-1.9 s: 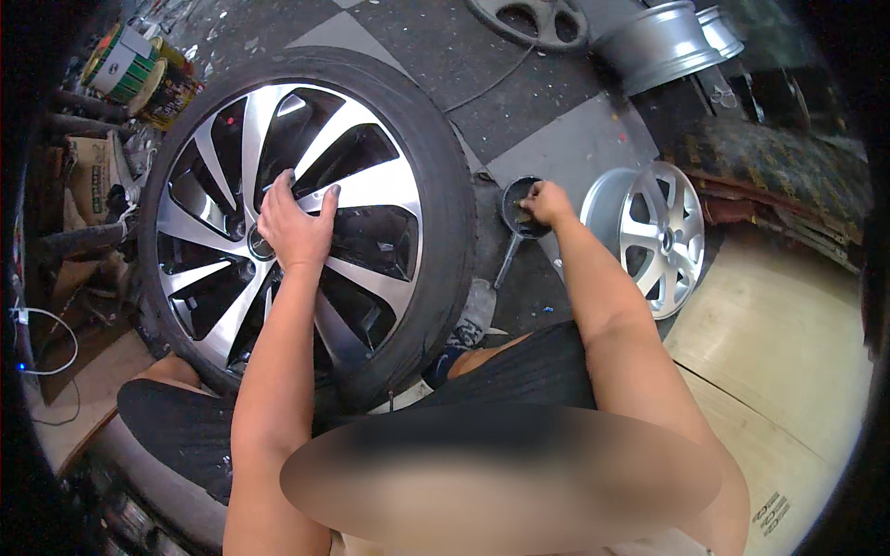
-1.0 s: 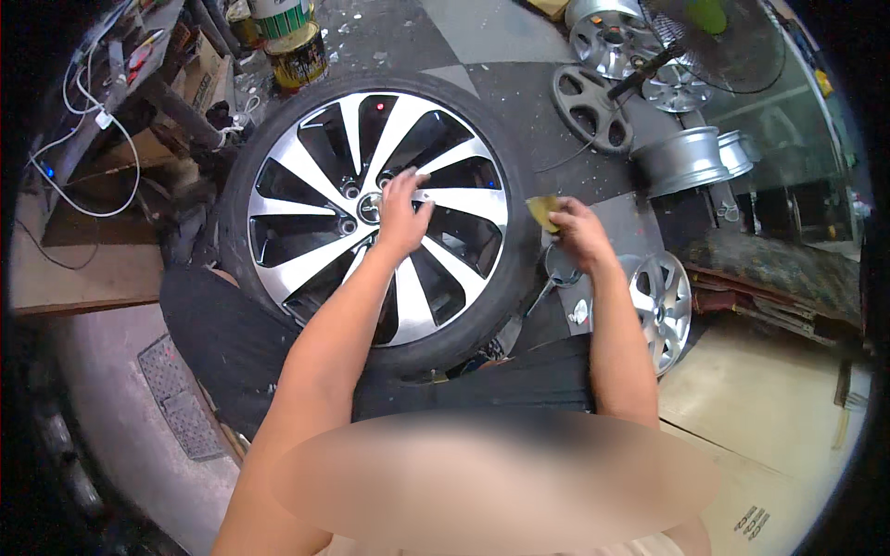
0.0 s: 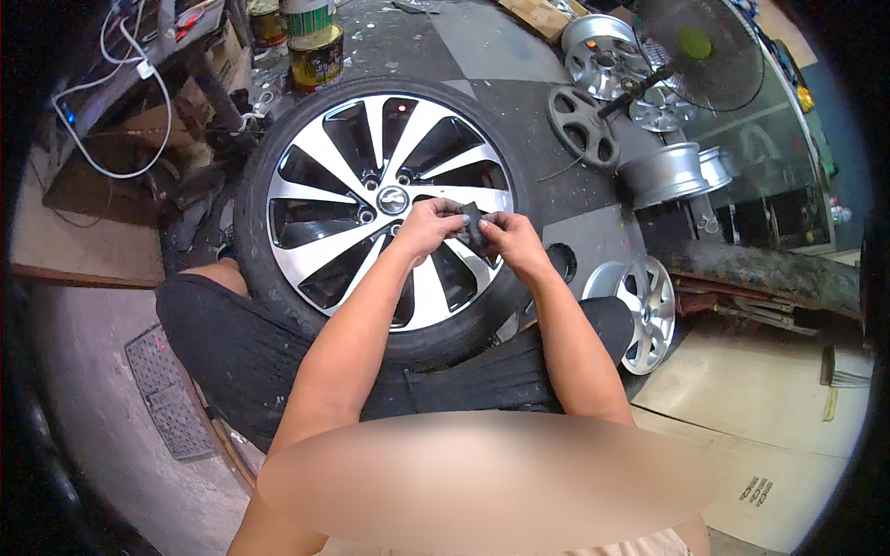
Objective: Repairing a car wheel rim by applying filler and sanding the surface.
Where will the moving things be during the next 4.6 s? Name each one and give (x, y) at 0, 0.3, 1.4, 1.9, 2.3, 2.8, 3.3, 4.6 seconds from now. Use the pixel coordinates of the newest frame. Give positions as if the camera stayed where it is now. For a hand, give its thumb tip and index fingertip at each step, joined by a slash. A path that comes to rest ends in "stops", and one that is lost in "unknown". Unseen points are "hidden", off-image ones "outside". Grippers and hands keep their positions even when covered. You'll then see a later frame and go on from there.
small piece of sandpaper: (471, 224) (472, 232) hidden (575, 235) (474, 199) stops
left hand: (467, 218)/(467, 213) (465, 225)/(464, 227) (415, 197)/(408, 173) (415, 202)/(403, 177) (428, 200)/(414, 177) (428, 199)/(415, 177) unknown
right hand: (477, 225)/(477, 227) (476, 241)/(482, 234) (547, 277)/(554, 278) (567, 238)/(570, 238) (472, 215)/(474, 208) (476, 222)/(471, 202) stops

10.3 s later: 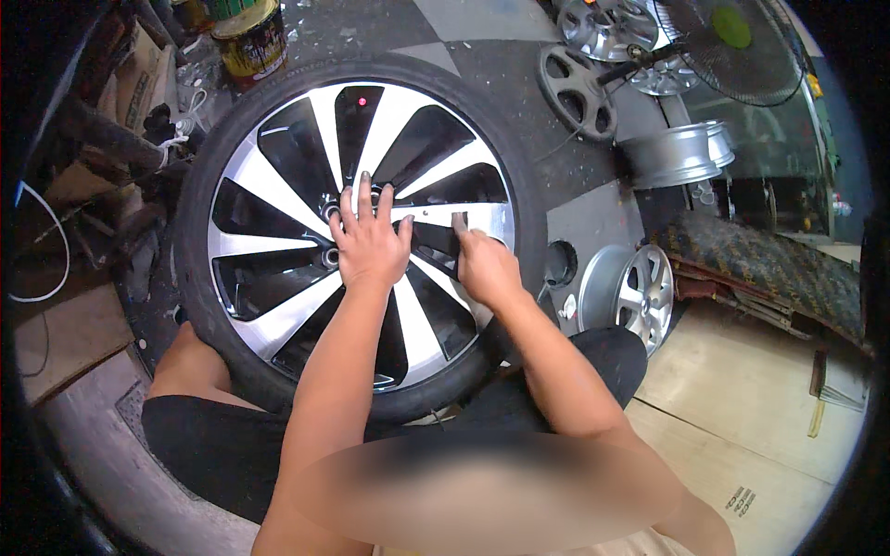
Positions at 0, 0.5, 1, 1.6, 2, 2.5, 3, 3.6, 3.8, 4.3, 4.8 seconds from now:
small piece of sandpaper: (459, 220) (457, 217) (456, 216) (454, 210) (454, 222) (455, 225) (457, 213) (530, 213) (545, 201) (589, 178) hidden
left hand: (405, 218)/(386, 187) (404, 219)/(385, 188) (402, 218)/(381, 187) (398, 219)/(379, 187) (397, 218)/(379, 187) (397, 218)/(378, 187) (404, 220)/(383, 188) (403, 215)/(375, 181) (409, 214)/(369, 177) (423, 196)/(381, 173) (444, 198)/(391, 170)
right hand: (469, 245)/(460, 217) (468, 244)/(460, 216) (466, 244)/(454, 215) (463, 245)/(454, 213) (466, 249)/(456, 214) (464, 253)/(454, 216) (464, 250)/(455, 220) (543, 226)/(536, 216) (559, 212)/(553, 195) (591, 203)/(587, 198) (561, 220)/(566, 217)

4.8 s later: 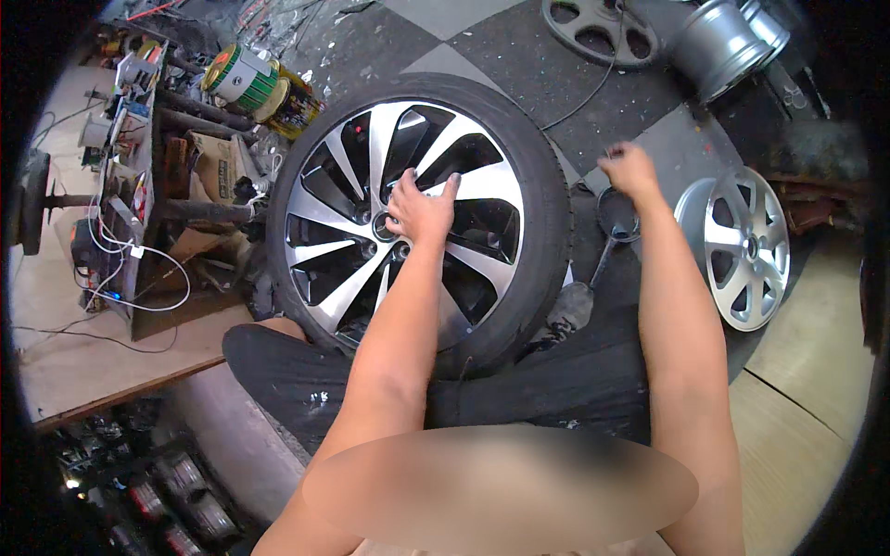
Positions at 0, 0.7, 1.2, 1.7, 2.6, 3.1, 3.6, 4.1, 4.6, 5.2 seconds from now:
small piece of sandpaper: hidden hidden (541, 158) (470, 192) (466, 188) (467, 191) (470, 193) (469, 191) (466, 191) (464, 184)
left hand: (456, 177)/(407, 170) (422, 203)/(409, 181) stops
right hand: (598, 161)/(608, 157) (629, 229)/(638, 223) (539, 174)/(544, 154) (483, 218)/(470, 188) (480, 216)/(467, 190) (485, 222)/(470, 193) (483, 214)/(470, 187) stops

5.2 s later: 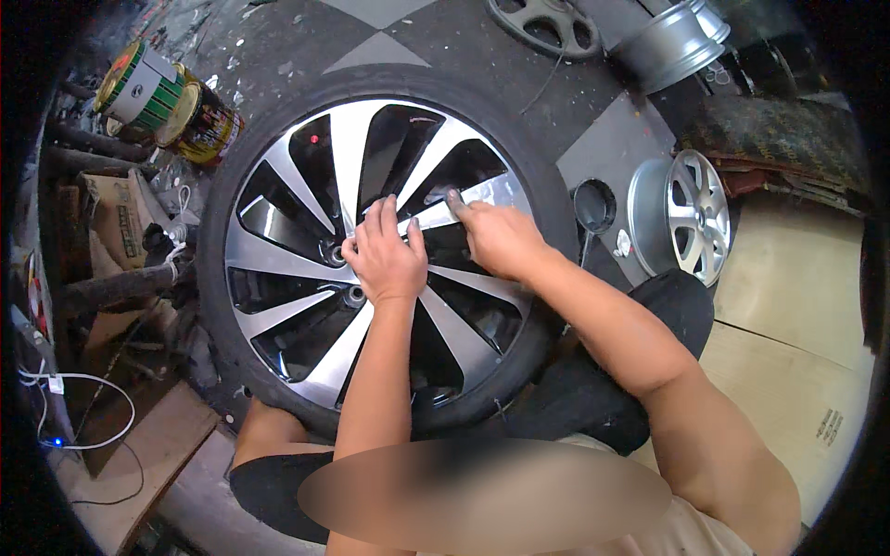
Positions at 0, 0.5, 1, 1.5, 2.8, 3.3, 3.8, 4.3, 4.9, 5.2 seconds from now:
small piece of sandpaper: (453, 199) (452, 196) (454, 199) (465, 208) (462, 203) (451, 203) (449, 198) (518, 282) (525, 314) (533, 309)
left hand: (408, 223)/(387, 198) (409, 223)/(386, 198) (411, 223)/(388, 198) (414, 223)/(390, 198) (416, 222)/(392, 197) (413, 221)/(388, 196) (409, 222)/(387, 197) (410, 220)/(379, 196) (437, 195)/(367, 188) (417, 193)/(368, 192)
right hand: (481, 232)/(455, 202) (476, 229)/(452, 200) (480, 231)/(455, 199) (489, 231)/(462, 195) (491, 234)/(465, 197) (479, 236)/(457, 202) (472, 231)/(451, 198) (530, 296)/(519, 287) (552, 308)/(536, 305) (571, 301)/(547, 297)

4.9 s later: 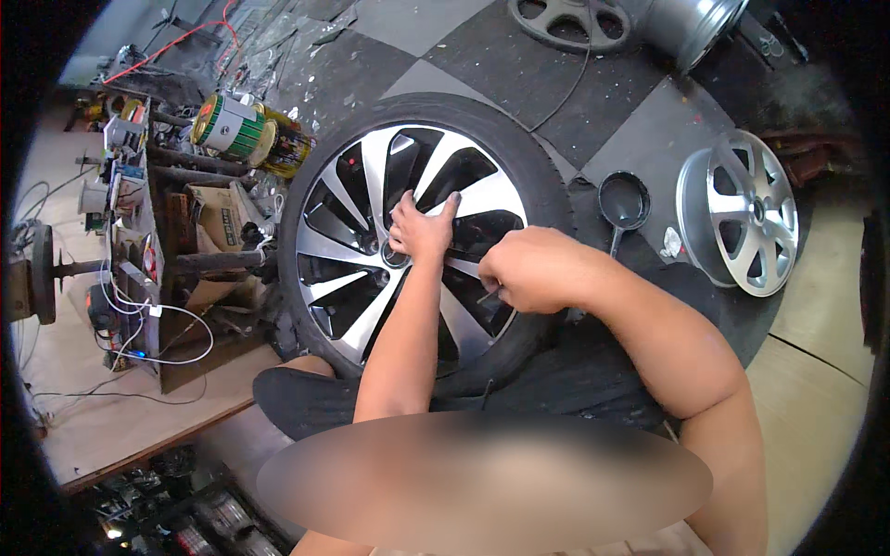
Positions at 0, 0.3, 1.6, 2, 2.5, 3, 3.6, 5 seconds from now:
small piece of sandpaper: (489, 295) (493, 290) (520, 177) (518, 176) (623, 128) (575, 124) (524, 124) (473, 192)
left hand: (457, 198)/(404, 194) (441, 196)/(407, 197) (307, 392)/(302, 383) (312, 393)/(305, 394) (292, 388)/(282, 375) (284, 399)/(274, 390) (324, 336)/(319, 308) (339, 389)/(329, 346)
right hand: (516, 291)/(505, 288) (532, 285)/(513, 281) (523, 180)/(523, 160) (521, 183)/(522, 162) (628, 135)/(617, 110) (623, 207)/(617, 190) (524, 135)/(529, 123) (467, 189)/(482, 184)

